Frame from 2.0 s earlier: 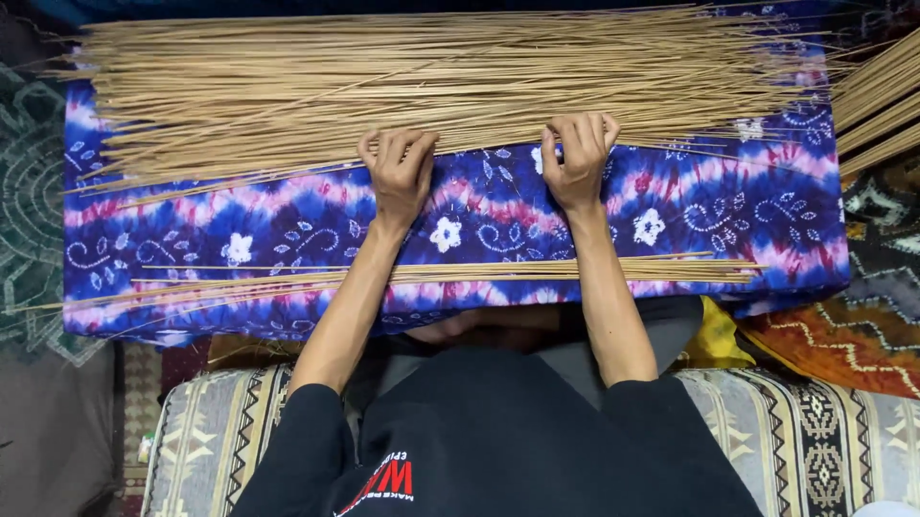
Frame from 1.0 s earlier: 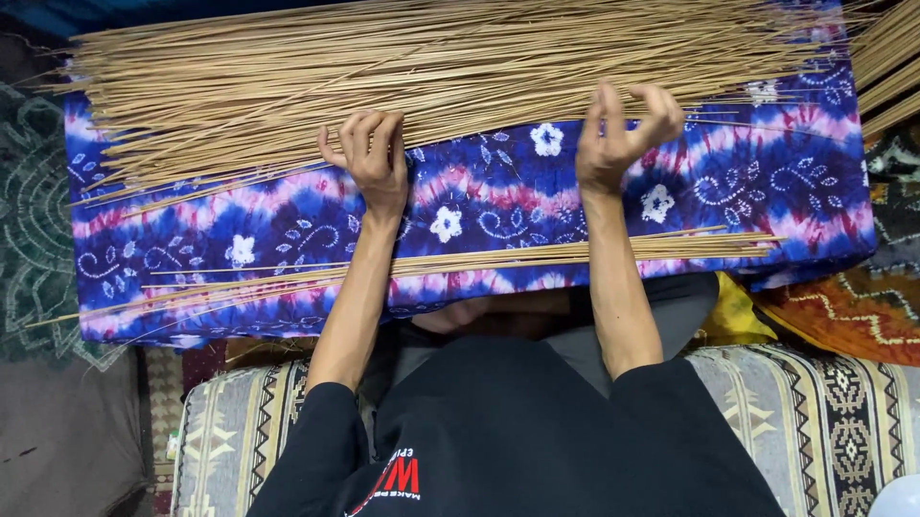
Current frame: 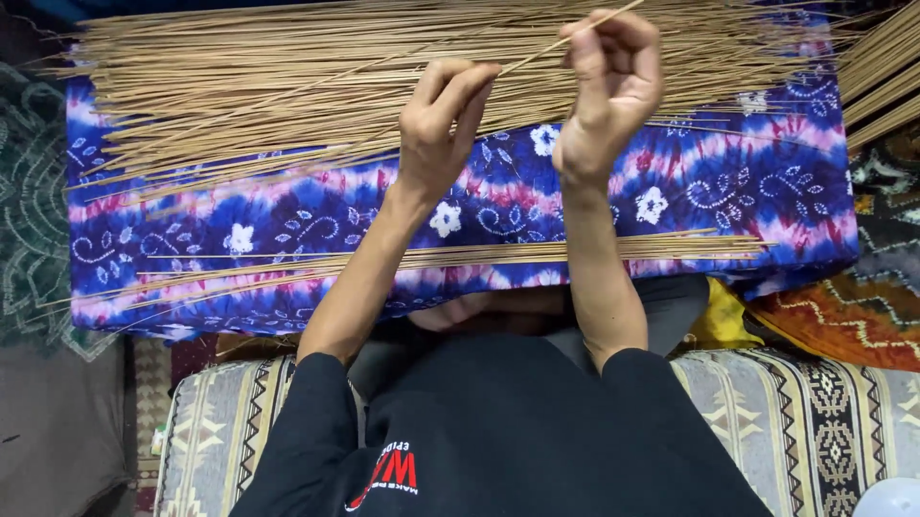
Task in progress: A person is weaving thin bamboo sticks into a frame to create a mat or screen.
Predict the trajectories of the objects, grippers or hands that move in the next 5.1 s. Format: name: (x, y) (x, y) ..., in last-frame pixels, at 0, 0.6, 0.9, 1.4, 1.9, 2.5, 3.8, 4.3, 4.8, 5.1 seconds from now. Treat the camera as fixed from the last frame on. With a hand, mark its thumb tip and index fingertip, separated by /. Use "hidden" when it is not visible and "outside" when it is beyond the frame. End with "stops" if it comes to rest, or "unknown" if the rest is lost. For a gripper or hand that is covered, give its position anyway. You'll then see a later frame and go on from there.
single thin bamboo stick: (431, 98) (415, 67) (357, 70) (336, 179) (323, 165) (303, 200) (330, 182) (351, 164) (347, 161) (336, 168)
left hand: (485, 84)/(493, 66) (344, 18)/outside (316, 72)/(297, 41) (387, 172)/(390, 171) (378, 155)/(388, 153) (500, 181)/(509, 163) (491, 163)/(492, 160) (476, 156)/(476, 153) (440, 155)/(441, 152) (449, 156)/(442, 154)
right hand: (583, 29)/(598, 20) (427, 136)/(415, 103) (546, 145)/(578, 130) (615, 155)/(614, 153) (592, 150)/(588, 151) (541, 167)/(536, 165) (565, 150)/(561, 147) (627, 145)/(616, 139) (607, 144)/(605, 135) (593, 147)/(584, 138)

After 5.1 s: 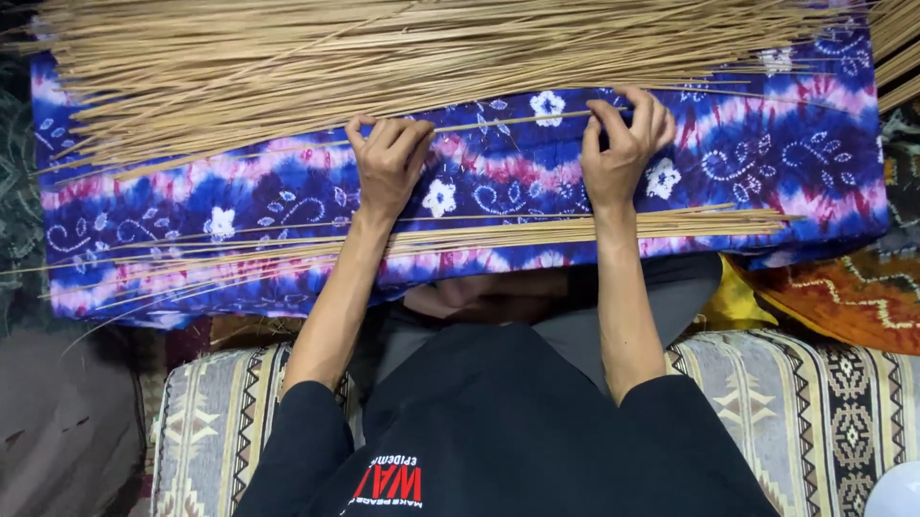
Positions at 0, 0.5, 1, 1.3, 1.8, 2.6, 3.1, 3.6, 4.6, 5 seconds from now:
single thin bamboo stick: (313, 146) (322, 148) (327, 148) (336, 147) (375, 142) (390, 139) (393, 140) (392, 140) (424, 143) (426, 145)
left hand: (437, 130)/(430, 128) (438, 131)/(434, 130) (435, 133)/(434, 132) (432, 132)/(432, 131) (439, 134)/(434, 133) (434, 134)/(430, 132) (440, 135)/(435, 133) (438, 136)/(433, 134) (444, 142)/(443, 144) (445, 143)/(446, 145)
right hand: (598, 116)/(589, 106) (561, 113)/(555, 109) (566, 121)/(558, 117) (567, 120)/(560, 118) (535, 125)/(531, 123) (554, 119)/(548, 119) (537, 124)/(538, 124) (547, 126)/(548, 131) (528, 134)/(528, 136) (528, 136)/(528, 137)

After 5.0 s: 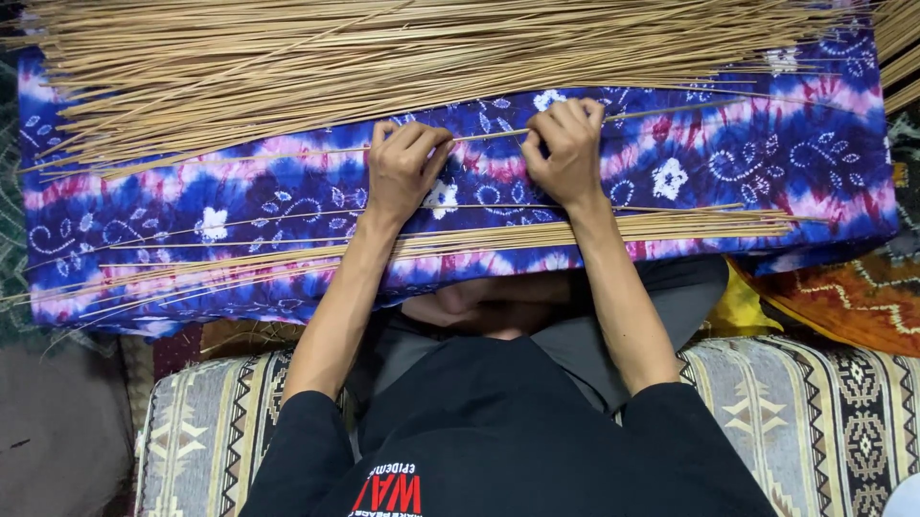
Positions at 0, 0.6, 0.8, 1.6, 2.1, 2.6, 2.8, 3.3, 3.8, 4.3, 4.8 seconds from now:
single thin bamboo stick: (428, 142) (434, 143) (435, 142) (447, 148) (468, 134) (472, 134) (477, 128) (497, 122) (513, 121) (580, 124) (577, 126)
left hand: (450, 139)/(450, 141) (448, 143)/(450, 143) (447, 142)/(449, 143) (438, 154)/(443, 151) (441, 144)/(442, 141) (442, 142)/(444, 141) (433, 140)/(434, 137) (419, 137)/(420, 133) (420, 135)/(421, 130) (429, 140)/(430, 137) (442, 142)/(442, 138)
right hand: (534, 134)/(533, 135) (542, 131)/(540, 132) (535, 132)/(537, 133) (514, 139)/(518, 140) (510, 130)/(512, 131) (496, 134)/(497, 136) (523, 126)/(525, 126) (529, 124)/(529, 125) (529, 125)/(529, 126) (507, 132)/(509, 134) (493, 140)/(495, 142)

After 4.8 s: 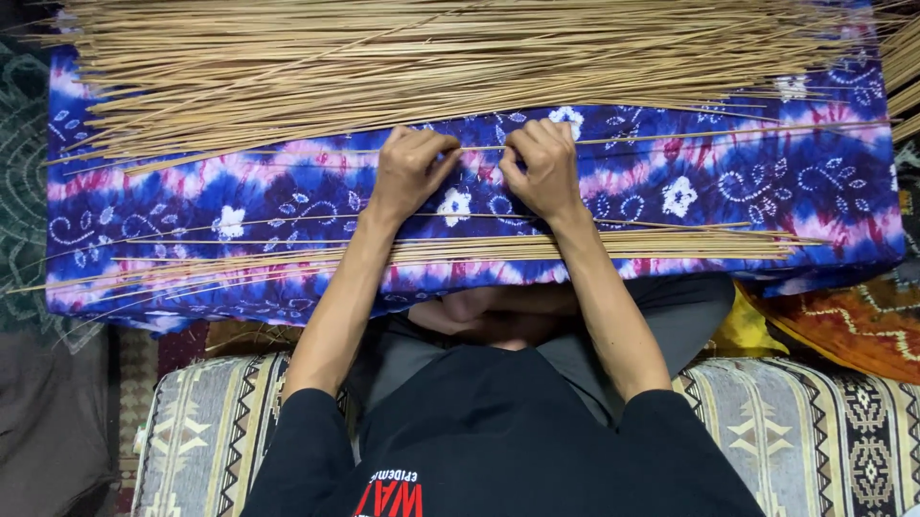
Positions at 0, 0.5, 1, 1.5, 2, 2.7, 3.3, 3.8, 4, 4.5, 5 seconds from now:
single thin bamboo stick: (592, 141) (594, 140) (597, 153) (610, 133) (609, 139) (608, 135) (606, 138) stops
left hand: (460, 151)/(460, 147) (455, 151)/(455, 149) (398, 136)/(392, 130) (423, 142)/(425, 136) (407, 136)/(409, 130) (423, 150)/(424, 146) (361, 110)/(368, 107) (358, 108)/(367, 97) (342, 106)/(342, 89) (358, 126)/(366, 113) (363, 121)/(374, 118)
right hand: (509, 150)/(511, 153) (510, 150)/(515, 152) (506, 148)/(504, 146) (534, 135)/(534, 136) (533, 137)/(535, 138) (524, 140)/(526, 140) stops

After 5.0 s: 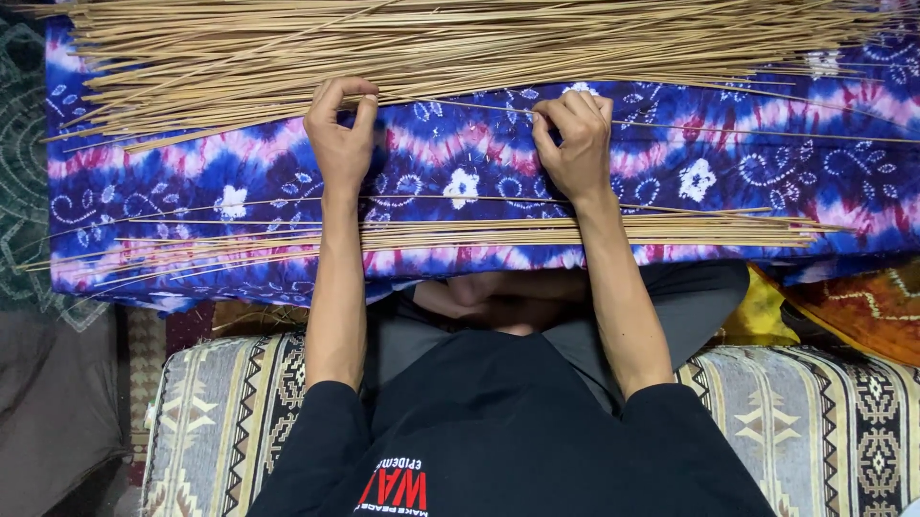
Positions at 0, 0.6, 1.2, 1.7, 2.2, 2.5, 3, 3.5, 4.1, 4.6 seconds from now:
left hand: (365, 98)/(376, 95) (396, 95)/(395, 97) (335, 127)/(340, 132) (418, 138)/(415, 123) (362, 141)/(363, 140) (342, 138)/(346, 141) (355, 141)/(354, 142) (393, 142)/(390, 142) (404, 145)/(399, 146) (393, 142)/(395, 138)
right hand: (537, 112)/(535, 116) (530, 117)/(529, 121) (529, 119)/(528, 123) (508, 133)/(510, 132) (507, 132)/(511, 129) (510, 130)/(514, 129) (512, 130)/(515, 127) (513, 130)/(516, 126) (502, 135)/(508, 132) (506, 137)/(507, 139)

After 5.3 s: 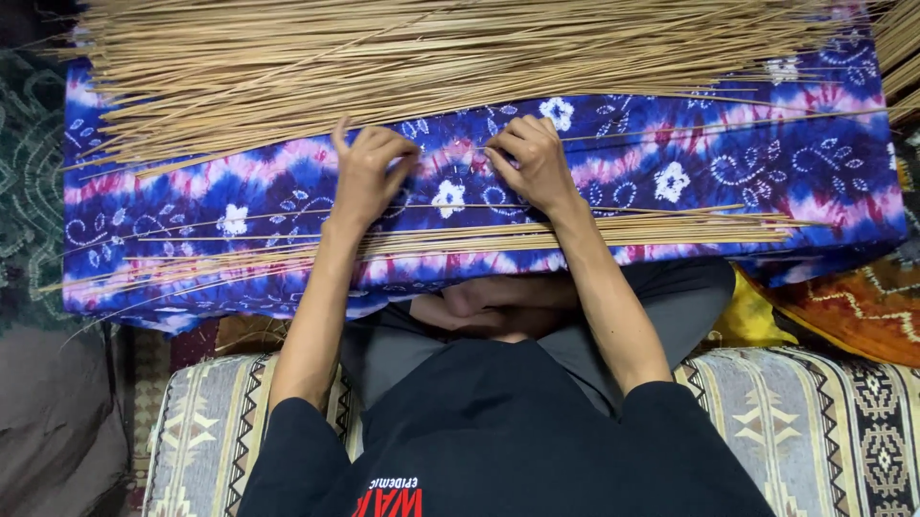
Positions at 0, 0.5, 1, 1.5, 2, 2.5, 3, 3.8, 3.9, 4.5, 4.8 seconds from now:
single thin bamboo stick: (592, 138) (570, 144) (538, 147) (491, 149) (473, 155) (427, 157) (378, 161) (322, 164) (319, 167) (300, 180) (284, 190)
left hand: (417, 159)/(417, 155) (440, 163)/(440, 160) (432, 157)/(433, 154) (389, 156)/(389, 154) (441, 159)/(442, 157) (432, 160)/(434, 158) (404, 162)/(404, 161) (418, 160)/(418, 158) (429, 161)/(427, 158) (423, 172)/(422, 171) (460, 173)/(458, 172)
right hand: (488, 149)/(491, 148) (478, 156)/(481, 156) (477, 153)/(479, 154) (481, 149)/(486, 152) (476, 154)/(480, 156) (481, 154)/(486, 155) (484, 151)/(497, 153) (479, 152)/(494, 155) (476, 153)/(492, 156) (609, 150)/(615, 157) (546, 170)/(540, 148)

